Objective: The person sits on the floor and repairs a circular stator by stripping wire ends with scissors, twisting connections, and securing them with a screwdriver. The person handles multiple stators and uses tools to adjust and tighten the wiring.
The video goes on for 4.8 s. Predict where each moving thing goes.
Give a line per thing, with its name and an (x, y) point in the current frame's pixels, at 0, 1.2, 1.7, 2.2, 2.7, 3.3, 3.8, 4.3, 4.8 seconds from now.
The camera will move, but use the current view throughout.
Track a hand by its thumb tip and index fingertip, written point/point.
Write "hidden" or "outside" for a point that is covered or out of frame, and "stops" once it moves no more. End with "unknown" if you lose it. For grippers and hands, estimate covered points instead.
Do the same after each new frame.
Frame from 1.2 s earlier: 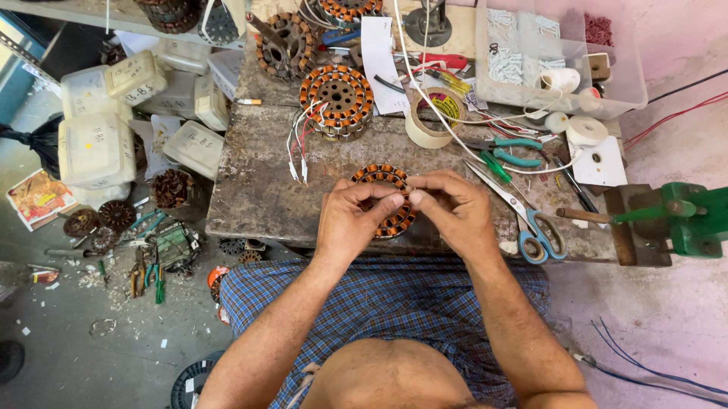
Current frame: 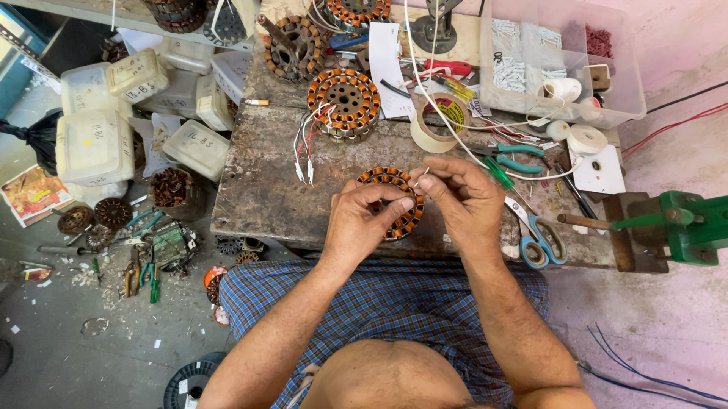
left hand: (410, 205)/(406, 197) (411, 204)/(407, 199) (404, 219)/(397, 212) (403, 214)/(401, 195) (407, 207)/(407, 198) (412, 224)/(413, 213) (409, 217)/(408, 204) (377, 243)/(382, 176) (387, 247)/(376, 174)
right hand: (425, 180)/(429, 162) (415, 188)/(416, 171) (412, 197)/(424, 161) (401, 210)/(426, 151) (393, 220)/(418, 158) (402, 225)/(425, 183) (402, 222)/(410, 170) (398, 220)/(419, 163) (402, 221)/(417, 164)

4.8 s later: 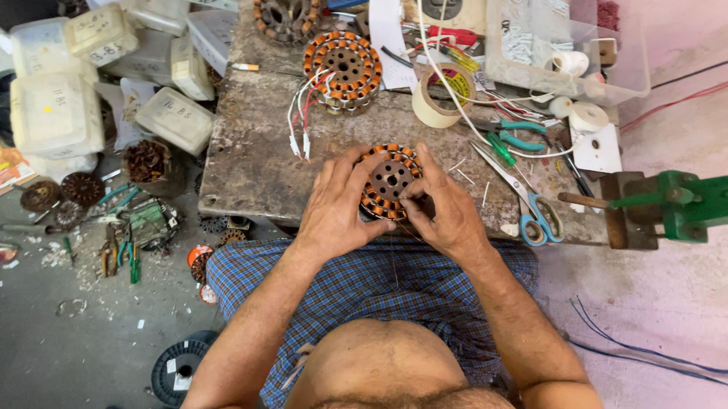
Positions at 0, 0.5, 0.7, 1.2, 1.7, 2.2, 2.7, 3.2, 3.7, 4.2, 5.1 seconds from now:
circular stator with orange coils: (390, 182) (405, 180) (404, 180) (401, 179) stops
green-handled screwdriver: (502, 150) (502, 150) (504, 149) (478, 175) (449, 181) (430, 183) (426, 185) (442, 182) (454, 179) (459, 157) (456, 157)
left hand: (389, 230)/(380, 153) (406, 236)/(402, 168) (419, 209)/(417, 175) (411, 189)/(406, 179) (410, 190)/(405, 182) (407, 192)/(404, 182) (405, 194)/(406, 185) (406, 190)/(405, 184) (408, 191)/(407, 184) (412, 194)/(411, 188) (412, 202)/(411, 192)
right hand: (405, 202)/(425, 143) (515, 163)/(522, 146) (513, 166)/(515, 143) (452, 190)/(461, 172) (428, 196)/(443, 177) (416, 198)/(431, 179) (414, 199)/(425, 179) (422, 197)/(438, 175) (430, 193)/(447, 173) (463, 179)/(471, 155) (428, 189)/(430, 182)

